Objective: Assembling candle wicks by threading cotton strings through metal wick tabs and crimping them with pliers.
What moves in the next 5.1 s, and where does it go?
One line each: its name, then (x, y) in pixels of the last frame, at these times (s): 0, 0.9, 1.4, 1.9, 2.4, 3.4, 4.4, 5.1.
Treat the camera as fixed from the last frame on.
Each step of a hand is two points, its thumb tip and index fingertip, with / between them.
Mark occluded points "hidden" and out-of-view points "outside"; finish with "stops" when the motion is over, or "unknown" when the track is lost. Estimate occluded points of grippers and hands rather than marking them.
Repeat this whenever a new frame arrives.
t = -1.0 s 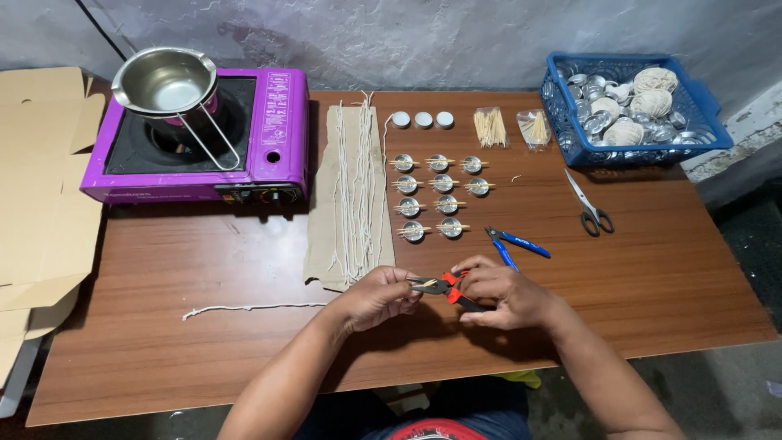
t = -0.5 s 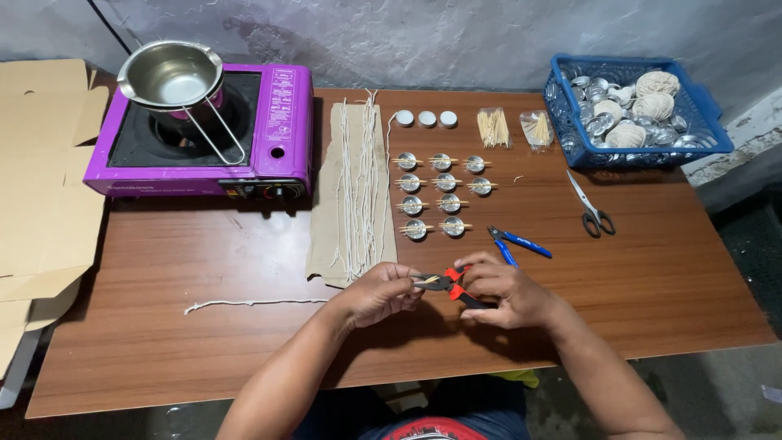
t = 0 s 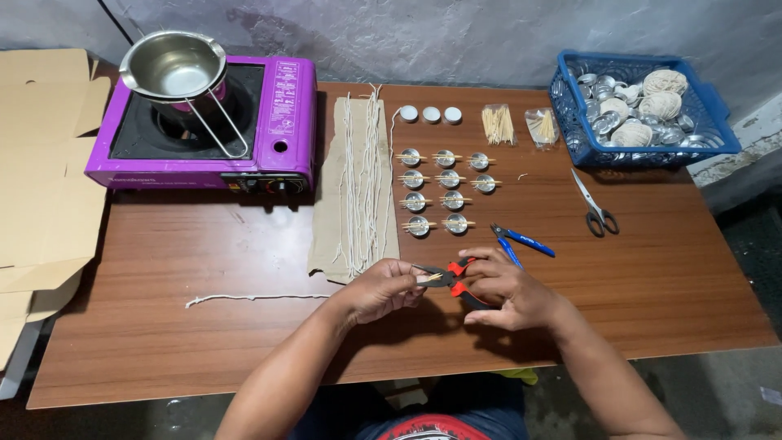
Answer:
toothpick and wick assembly: (429, 279) (428, 278) (428, 275) (426, 284) (426, 282) (427, 282) (428, 281) (419, 250)
left hand: (424, 286)/(424, 287) (425, 286)/(422, 290) (423, 281)/(422, 283) (426, 290)/(424, 292) (425, 288)/(424, 292) (427, 288)/(424, 291) (426, 288)/(423, 291) (419, 257)/(420, 258)

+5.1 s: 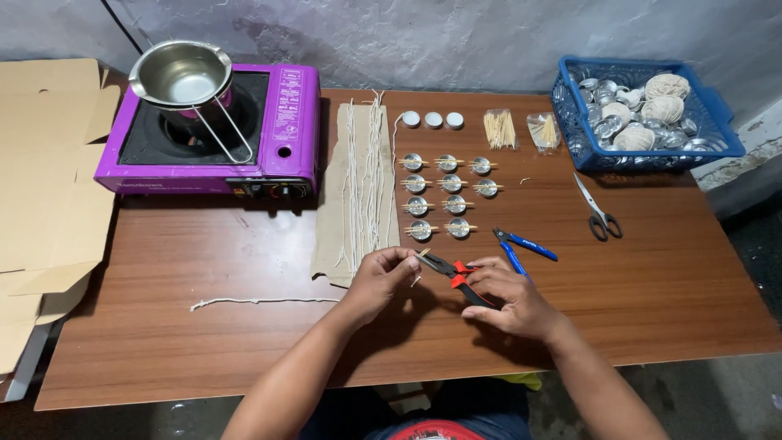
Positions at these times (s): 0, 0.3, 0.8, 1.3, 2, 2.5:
left hand: (419, 262)/(420, 263) (420, 261)/(419, 260) (416, 259)/(416, 258) (414, 259)/(417, 255) (409, 257)/(411, 251) (410, 255)/(412, 248)
right hand: (462, 314)/(468, 299) (461, 310)/(467, 302) (464, 307)/(470, 317) (449, 318)/(461, 314) (446, 302)/(461, 299) (450, 298)/(458, 289)

